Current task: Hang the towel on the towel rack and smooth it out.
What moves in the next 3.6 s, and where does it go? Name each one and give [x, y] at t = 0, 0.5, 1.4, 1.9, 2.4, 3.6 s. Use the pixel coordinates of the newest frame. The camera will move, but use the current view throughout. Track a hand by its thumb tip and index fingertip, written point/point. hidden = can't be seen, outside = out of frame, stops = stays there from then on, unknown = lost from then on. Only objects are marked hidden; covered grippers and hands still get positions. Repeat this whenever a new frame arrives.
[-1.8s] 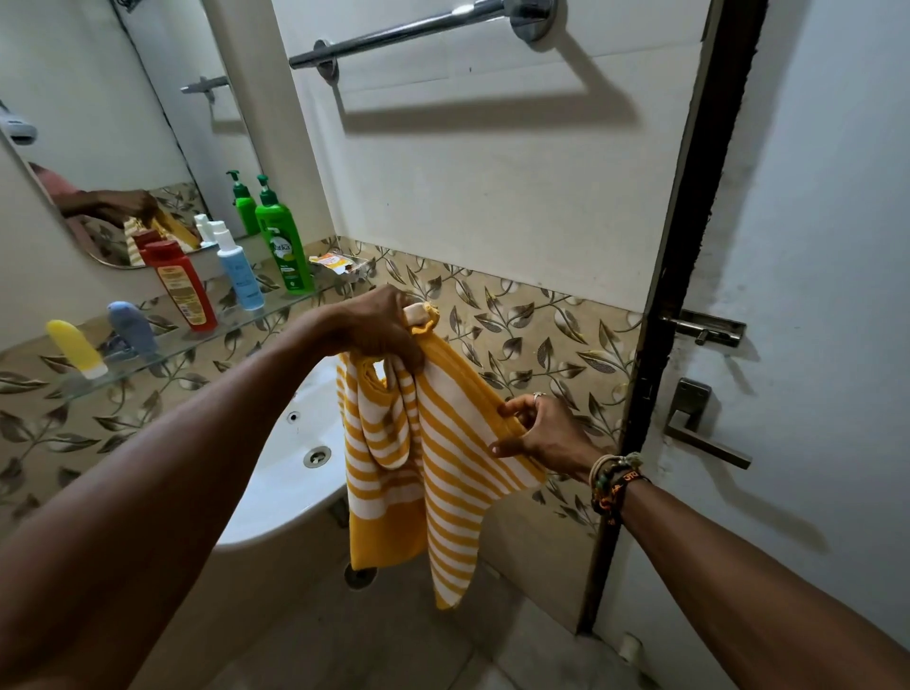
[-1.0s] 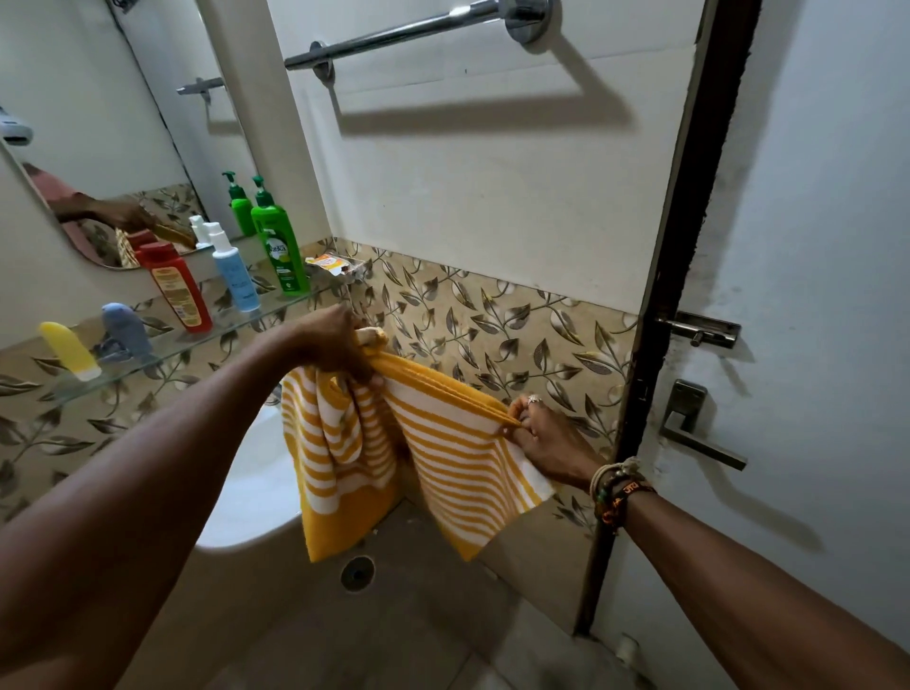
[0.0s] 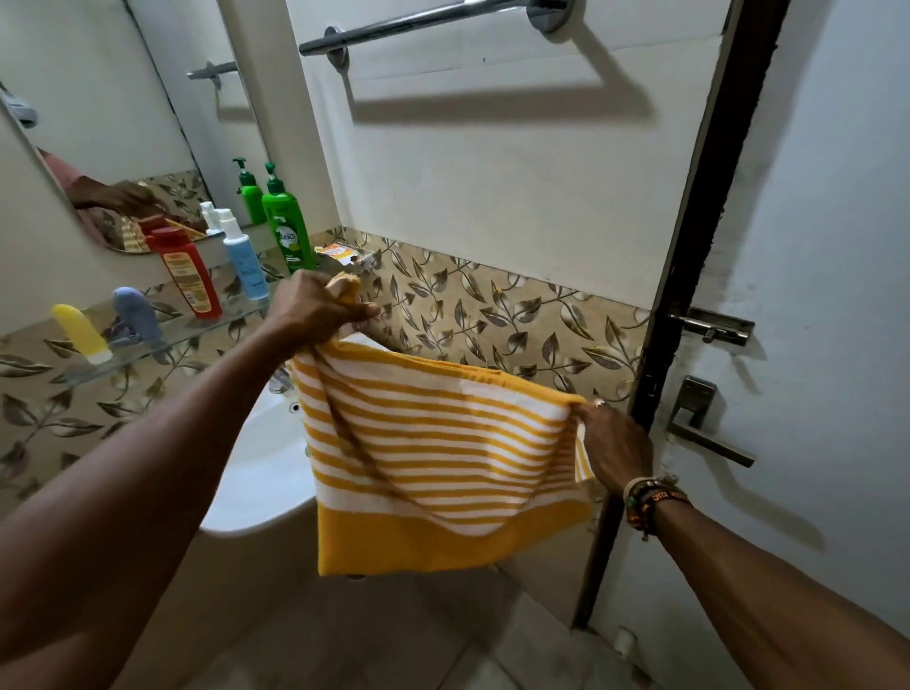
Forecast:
yellow and white striped towel: [444, 455] [469, 462] [486, 481] [491, 473] [496, 488] [495, 417]
left hand: [377, 307]/[343, 314] [382, 384]/[354, 403] [465, 400]/[467, 372] [478, 346]/[490, 346] [486, 330]/[496, 338] [409, 263]/[406, 265]
right hand: [587, 406]/[577, 417] [546, 339]/[566, 358] [449, 348]/[457, 327] [499, 347]/[492, 329] [494, 334]/[507, 307] [572, 384]/[583, 364]

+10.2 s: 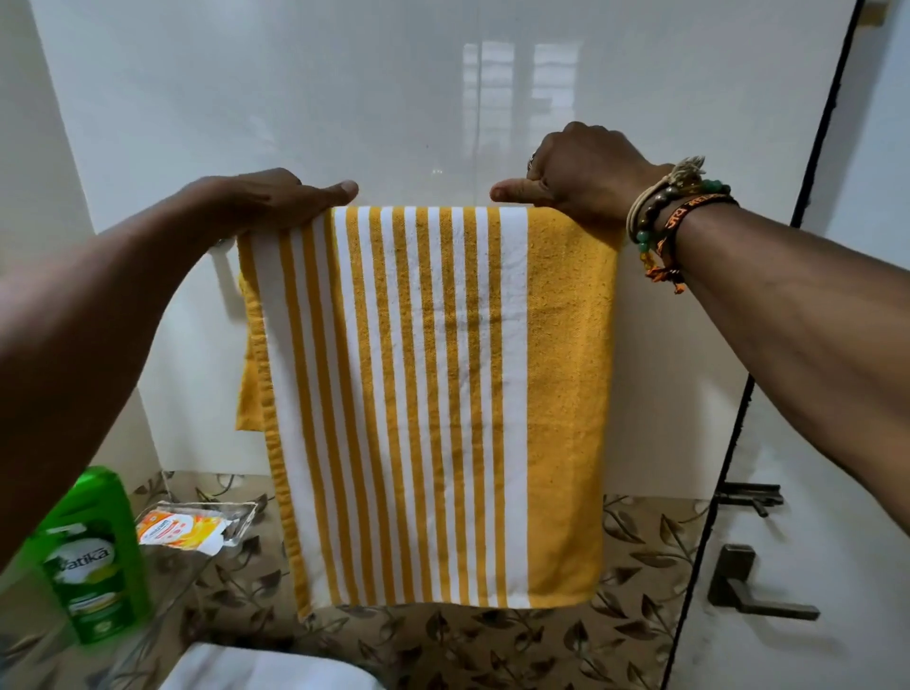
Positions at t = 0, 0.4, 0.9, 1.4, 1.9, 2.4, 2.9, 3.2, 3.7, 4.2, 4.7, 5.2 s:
yellow and white striped towel: [434, 398] [433, 393] [424, 386] [410, 411] [415, 376] [419, 396] [419, 382] [422, 386] [425, 362] [401, 364] [404, 345] [412, 348]
left hand: [356, 188]/[311, 236] [302, 155]/[259, 165] [272, 244]/[268, 260] [252, 201]/[256, 229] [253, 197]/[246, 222] [257, 228]/[269, 250] [256, 191]/[248, 209] [276, 181]/[241, 190] [266, 244]/[261, 258] [231, 179]/[240, 215] [271, 276]/[272, 290] [288, 350]/[299, 369]
right hand: [492, 189]/[558, 202] [511, 141]/[574, 179] [504, 206]/[556, 239] [514, 198]/[548, 221] [517, 200]/[566, 178] [559, 257]/[632, 255] [589, 218]/[615, 218] [587, 190]/[638, 196] [589, 256]/[604, 278] [591, 214]/[592, 251] [554, 295]/[566, 300] [555, 392]/[551, 393]

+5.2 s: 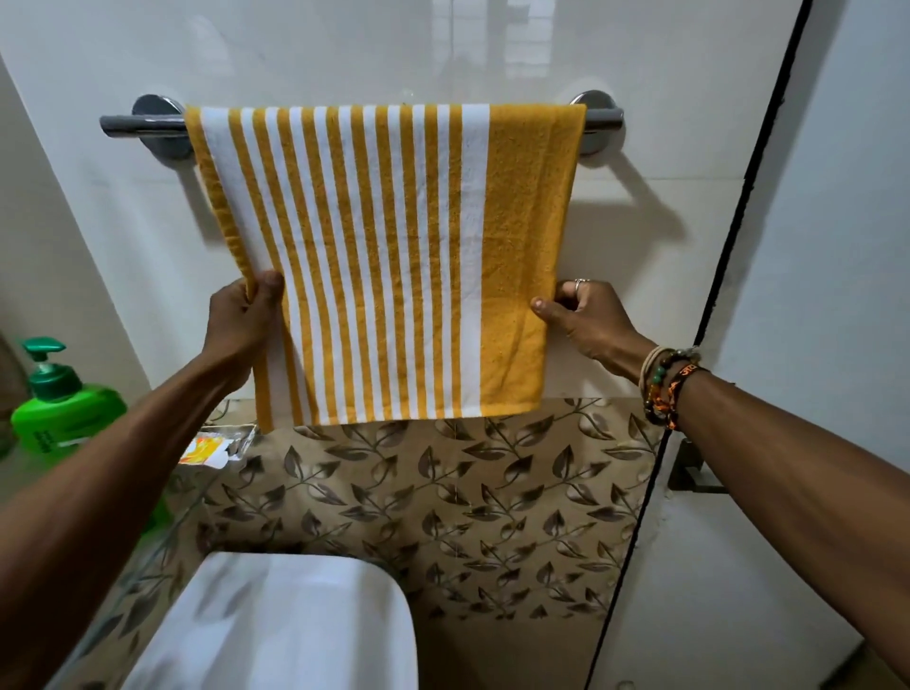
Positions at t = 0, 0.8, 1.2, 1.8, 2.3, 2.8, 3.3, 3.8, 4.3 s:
yellow and white striped towel: [395, 262] [398, 258] [401, 251] [398, 260] [426, 265] [452, 266] [462, 268] [457, 263] [468, 261]
left hand: [272, 266]/[285, 286] [303, 382]/[303, 391] [310, 382]/[298, 394] [315, 377]/[253, 373] [363, 396]/[276, 390] [550, 369]/[510, 371] [576, 363]/[550, 366] [529, 393]/[517, 390] [564, 401]/[577, 407]
right hand: [534, 300]/[532, 302] [523, 399]/[528, 383] [526, 386]/[530, 375] [527, 372]/[534, 357] [537, 372]/[531, 364] [568, 355]/[542, 360] [565, 366]/[548, 357] [560, 364]/[558, 337] [567, 373]/[552, 366]

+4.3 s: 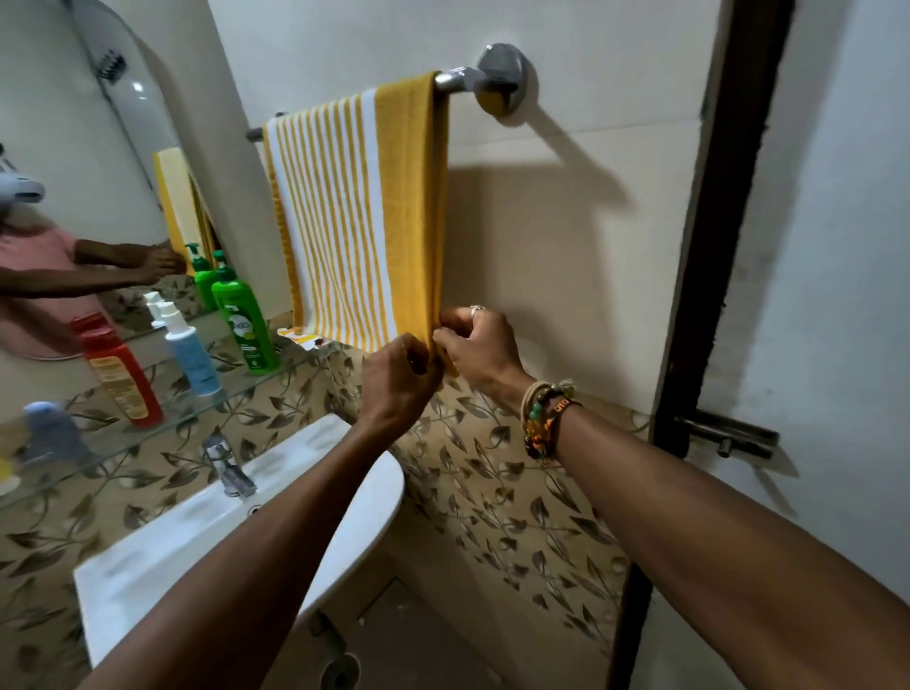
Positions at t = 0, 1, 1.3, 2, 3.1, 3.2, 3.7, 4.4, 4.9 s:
yellow and white striped towel: [363, 221] [369, 225] [372, 225] [368, 230] [373, 234] [376, 234] [388, 235] [425, 229] [423, 227]
left hand: [442, 358]/[430, 361] [459, 377]/[454, 376] [461, 375]/[455, 376] [392, 319]/[384, 308] [261, 152]/[286, 163] [265, 151]/[298, 167] [285, 196]/[312, 208] [328, 290]/[323, 301] [313, 292]/[314, 287]
right hand: [439, 331]/[434, 323] [451, 369]/[448, 370] [454, 365]/[451, 368] [413, 312]/[458, 297] [427, 111]/[455, 128] [434, 119]/[443, 140] [452, 179]/[453, 197] [460, 299]/[468, 315] [463, 309]/[494, 310]

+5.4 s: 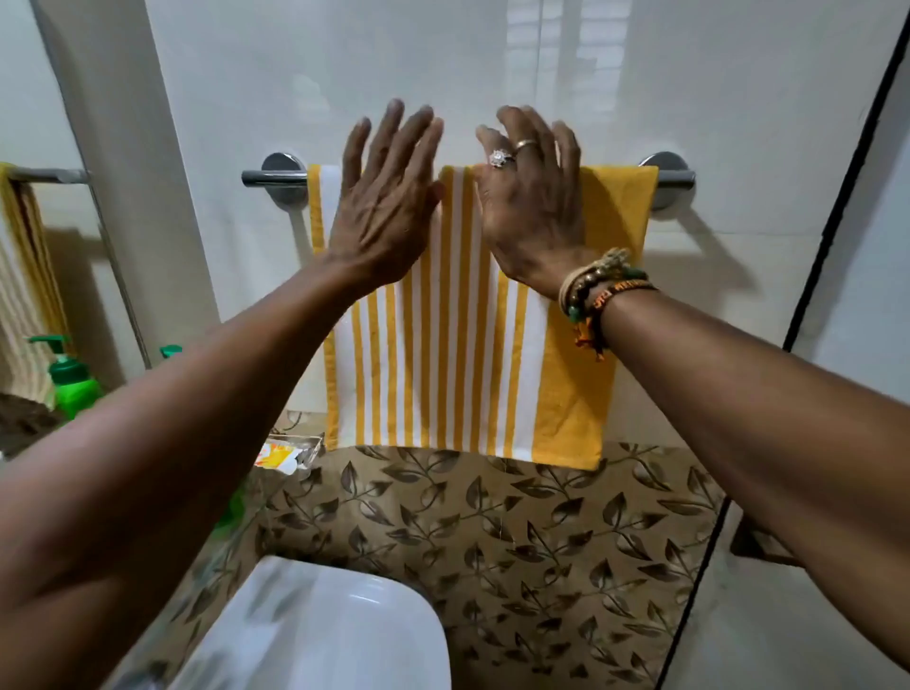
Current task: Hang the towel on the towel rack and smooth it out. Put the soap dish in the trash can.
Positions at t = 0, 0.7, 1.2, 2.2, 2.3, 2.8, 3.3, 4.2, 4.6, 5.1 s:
left hand: [435, 177]/[429, 116] [439, 189]/[403, 169] [392, 186]/[359, 169] [461, 298]/[429, 209] [456, 308]/[426, 219] [417, 352]/[371, 273] [381, 419]/[299, 342] [235, 554]/[95, 480] [94, 643]/outside [105, 618]/outside
right hand: [494, 163]/[491, 122] [495, 183]/[537, 164] [561, 184]/[617, 163] [517, 287]/[558, 200] [509, 292]/[546, 204] [448, 345]/[465, 248] [420, 397]/[424, 297] [304, 522]/[271, 395] [206, 585]/[163, 440] [178, 590]/[131, 466]

